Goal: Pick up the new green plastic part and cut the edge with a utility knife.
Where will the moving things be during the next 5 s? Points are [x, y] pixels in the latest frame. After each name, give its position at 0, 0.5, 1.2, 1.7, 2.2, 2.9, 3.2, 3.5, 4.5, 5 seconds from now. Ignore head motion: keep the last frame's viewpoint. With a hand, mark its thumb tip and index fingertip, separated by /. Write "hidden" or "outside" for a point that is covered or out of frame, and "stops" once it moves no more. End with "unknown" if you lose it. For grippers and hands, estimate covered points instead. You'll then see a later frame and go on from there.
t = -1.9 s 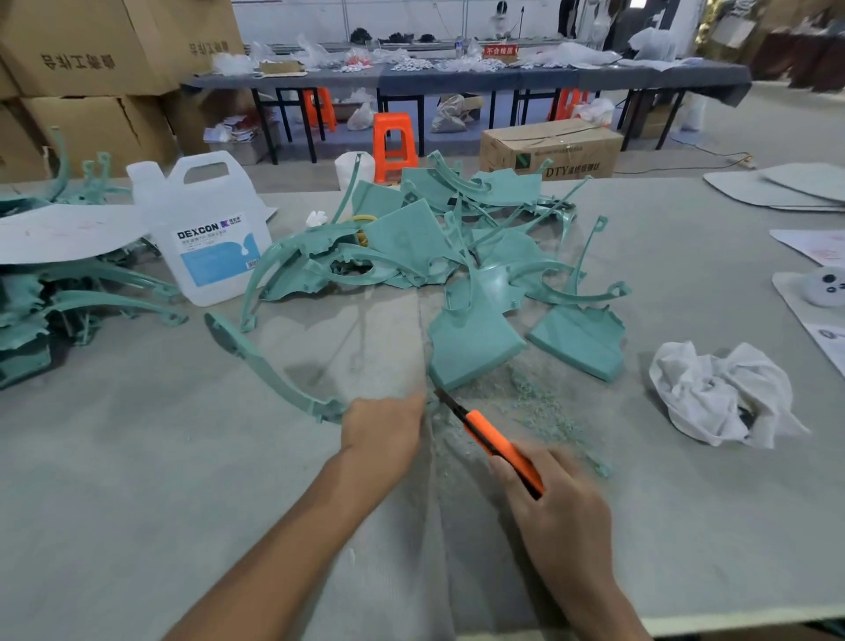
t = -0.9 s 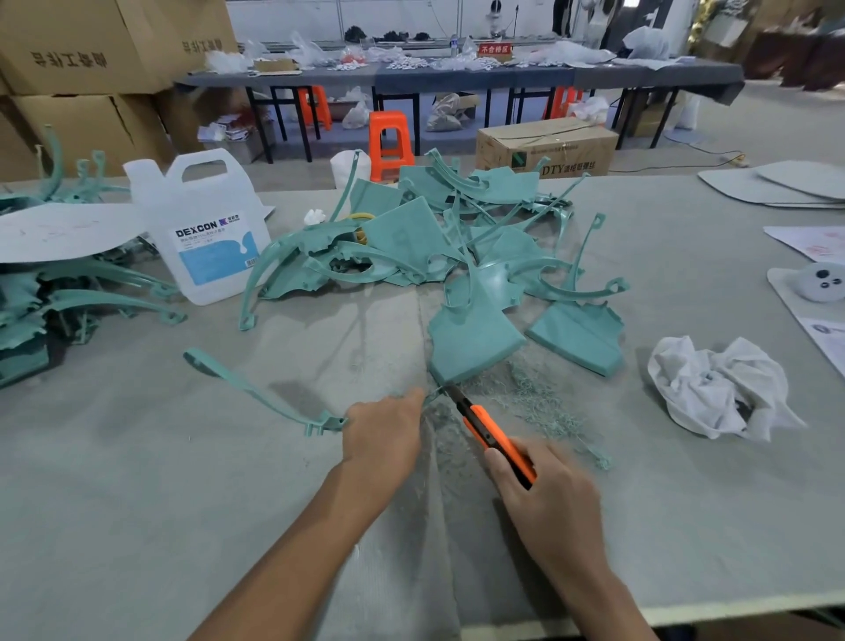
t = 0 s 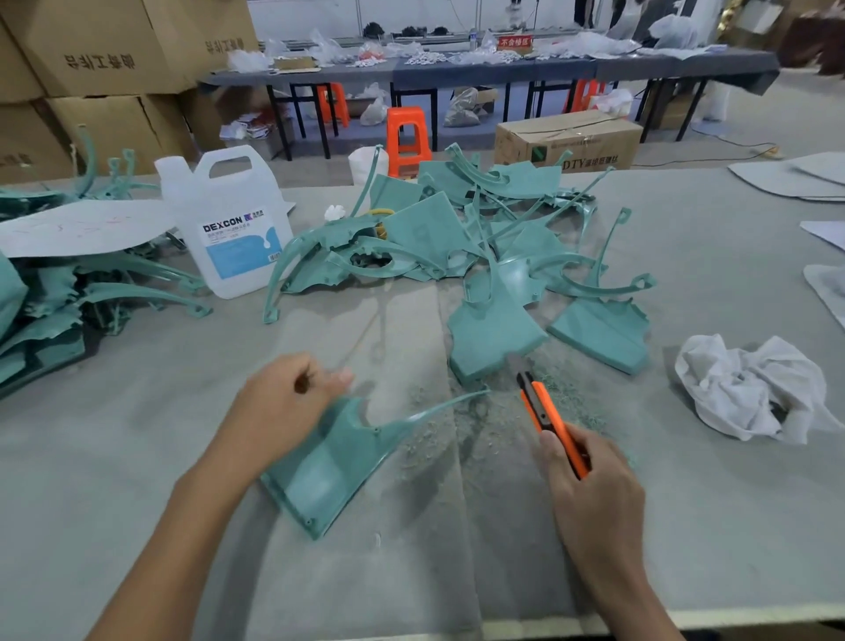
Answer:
orange utility knife: [548, 416] [555, 410] [434, 425] [454, 355] [508, 330] [426, 391] [526, 349] [552, 368] [520, 410] [463, 443]
green plastic part: [337, 456] [326, 403] [361, 398] [370, 400] [366, 401] [368, 406] [364, 402] [326, 386] [385, 385] [394, 384]
left hand: [348, 370]/[307, 397] [299, 438]/[302, 407] [344, 431]/[349, 384] [347, 438]/[348, 390] [347, 436]/[348, 391] [347, 441]/[349, 392] [349, 437]/[349, 397] [310, 429]/[294, 431] [396, 309]/[361, 360] [364, 318]/[357, 374]
right hand: [548, 439]/[555, 429] [557, 436]/[562, 429] [454, 459]/[443, 418] [465, 369]/[470, 376] [512, 335]/[526, 358] [440, 410]/[433, 390] [530, 355]/[539, 367] [556, 387]/[560, 416] [530, 432]/[531, 429] [473, 451]/[459, 452]

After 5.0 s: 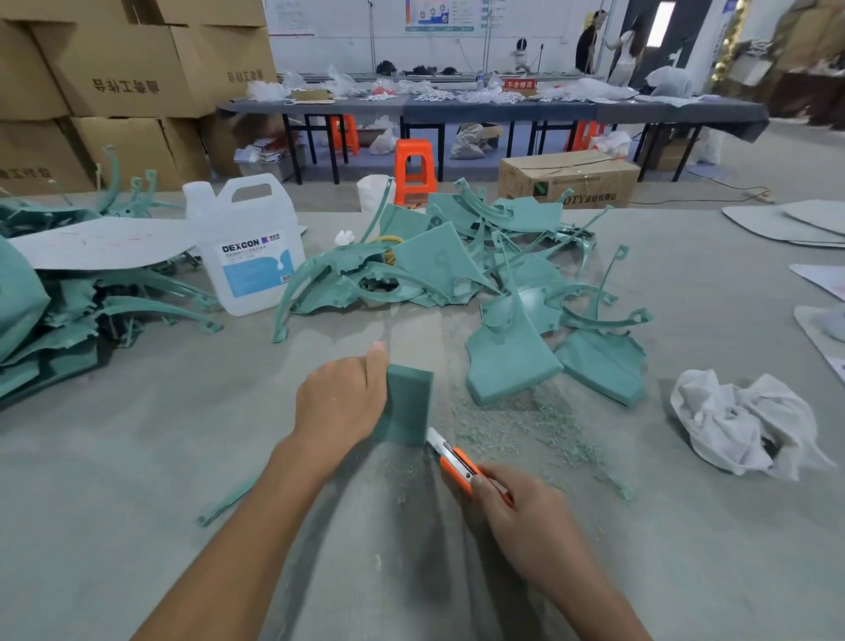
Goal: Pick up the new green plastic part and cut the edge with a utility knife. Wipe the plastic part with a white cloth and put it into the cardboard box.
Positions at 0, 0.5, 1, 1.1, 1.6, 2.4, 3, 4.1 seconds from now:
orange utility knife: [465, 467] [461, 470] [472, 451] [480, 453] [467, 450] [496, 411] [519, 463] [523, 417]
green plastic part: [400, 406] [403, 407] [403, 410] [403, 410] [404, 412] [406, 413] [380, 380] [418, 426]
left hand: [375, 341]/[365, 395] [365, 353]/[362, 397] [366, 357]/[362, 398] [363, 358]/[360, 399] [364, 362]/[361, 401] [367, 356]/[361, 378] [395, 407]/[352, 351] [398, 449]/[404, 464]
right hand: [474, 475]/[461, 476] [468, 476]/[455, 493] [489, 456]/[474, 433] [502, 448]/[485, 430] [478, 455]/[464, 435] [512, 424]/[498, 402] [531, 481]/[524, 454] [528, 444]/[534, 399]

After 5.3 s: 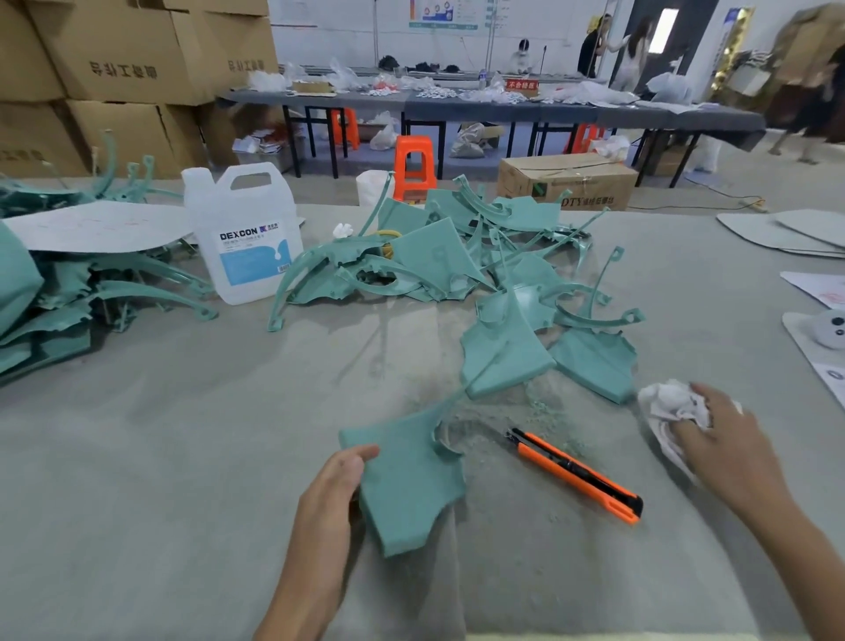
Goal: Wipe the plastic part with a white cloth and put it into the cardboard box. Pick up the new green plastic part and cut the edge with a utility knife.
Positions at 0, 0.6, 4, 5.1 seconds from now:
orange utility knife: [572, 472] [572, 472] hidden [566, 432]
white cloth: [676, 416] [430, 353] [690, 397] [690, 397]
green plastic part: [407, 473] [397, 452] hidden hidden
green plastic part: [503, 353] [503, 353] [503, 353] [385, 411]
left hand: [361, 469]/[377, 450] [365, 405]/[388, 382] unknown
right hand: [679, 423]/[685, 397] [432, 388]/[434, 363] unknown

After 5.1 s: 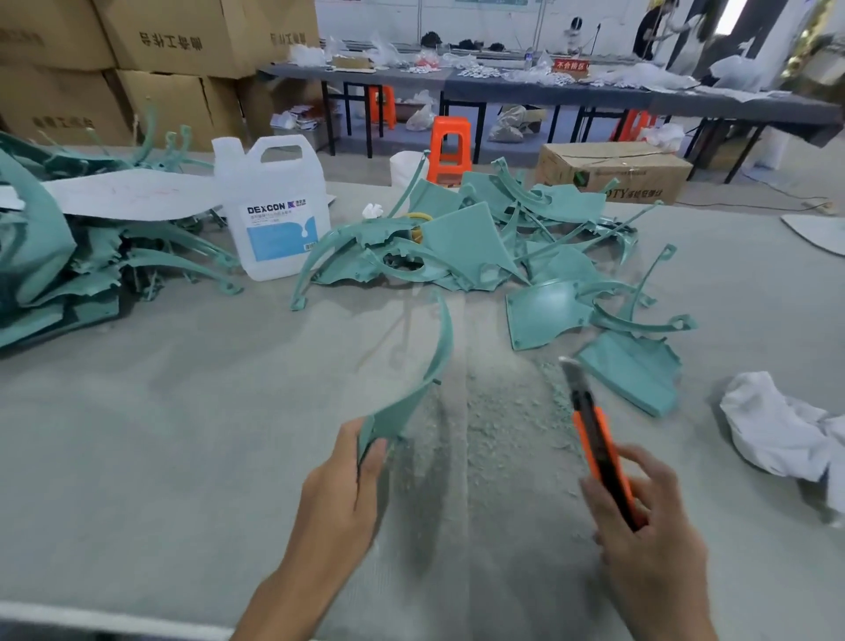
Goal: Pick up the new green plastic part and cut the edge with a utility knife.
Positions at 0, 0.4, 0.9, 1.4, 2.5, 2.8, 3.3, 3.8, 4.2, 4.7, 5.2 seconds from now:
orange utility knife: [597, 443] [453, 464] [478, 431] [488, 370] [454, 321] [386, 371] [452, 322] [466, 320] [472, 339] [473, 405] [481, 405]
green plastic part: [403, 407] [390, 426] [388, 444] [365, 439] [361, 436] [362, 451] [363, 442] [361, 438] [350, 445] [339, 428] [361, 461]
left hand: [381, 443]/[392, 441] [375, 444]/[389, 450] [371, 467]/[385, 446] [345, 446]/[357, 436] [339, 448]/[357, 434] [341, 446]/[356, 433] [339, 445]/[356, 435] [340, 447]/[357, 434] [329, 449]/[344, 438] [377, 485]/[334, 390] [342, 445]/[333, 441]
right hand: [580, 488]/[607, 448] [465, 512]/[458, 442] [497, 469]/[488, 403] [501, 391]/[491, 355] [456, 324]/[453, 320] [396, 364]/[394, 363] [460, 316]/[446, 317] [474, 333]/[453, 314] [481, 344]/[474, 340] [478, 432]/[490, 399] [484, 435]/[495, 403]

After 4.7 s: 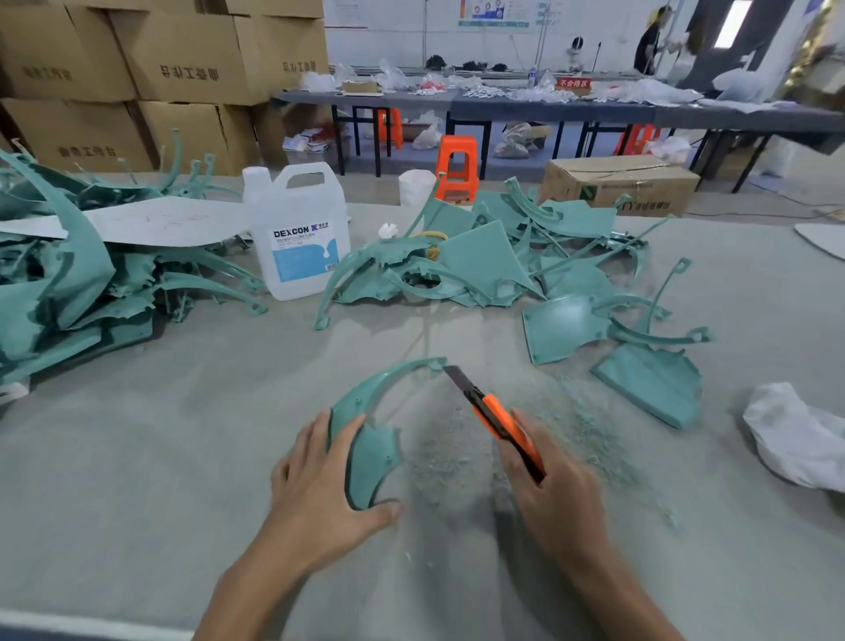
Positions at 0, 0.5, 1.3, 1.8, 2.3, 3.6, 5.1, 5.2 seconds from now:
orange utility knife: [496, 419] [505, 419] [491, 416] [507, 374] [513, 365] [533, 443] [547, 432] [547, 429]
green plastic part: [366, 443] [388, 476] [408, 472] [412, 473] [412, 472] [298, 409] [369, 410] [369, 408]
left hand: [406, 499]/[361, 406] [370, 460]/[361, 456] [445, 477]/[379, 410] [444, 472]/[377, 408] [444, 472]/[379, 405] [423, 427]/[437, 423] [468, 475]/[417, 424] [441, 458]/[374, 416]
right hand: [502, 446]/[512, 413] [509, 449]/[518, 416] [503, 436]/[500, 418] [515, 385]/[511, 373] [529, 381]/[526, 362] [532, 466]/[539, 438] [554, 453]/[556, 434] [553, 454]/[556, 432]

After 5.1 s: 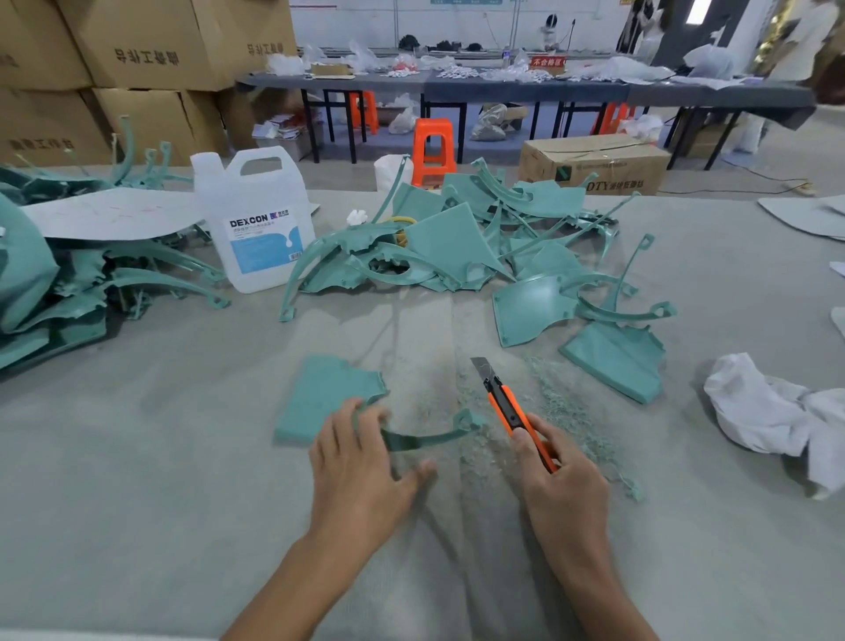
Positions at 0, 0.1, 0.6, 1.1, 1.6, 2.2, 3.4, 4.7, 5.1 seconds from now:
orange utility knife: [512, 414] [512, 411] [483, 422] [467, 452] [466, 452] [483, 439] [500, 429] [498, 419] [519, 403]
green plastic part: [333, 400] [334, 398] [408, 392] [415, 392] [413, 392] [409, 393] [411, 395] [397, 406] [404, 411]
left hand: [434, 461]/[383, 412] [408, 445]/[341, 407] [425, 483]/[397, 401] [424, 428]/[388, 386] [421, 429]/[387, 386] [422, 427]/[387, 387] [403, 434]/[385, 388] [394, 447]/[375, 442] [400, 459]/[385, 460]
right hand: [519, 434]/[521, 415] [518, 435]/[521, 414] [490, 450]/[500, 435] [470, 478]/[492, 477] [471, 475]/[492, 479] [489, 464]/[506, 466] [505, 453]/[521, 462] [504, 440]/[511, 444] [524, 426]/[526, 438]

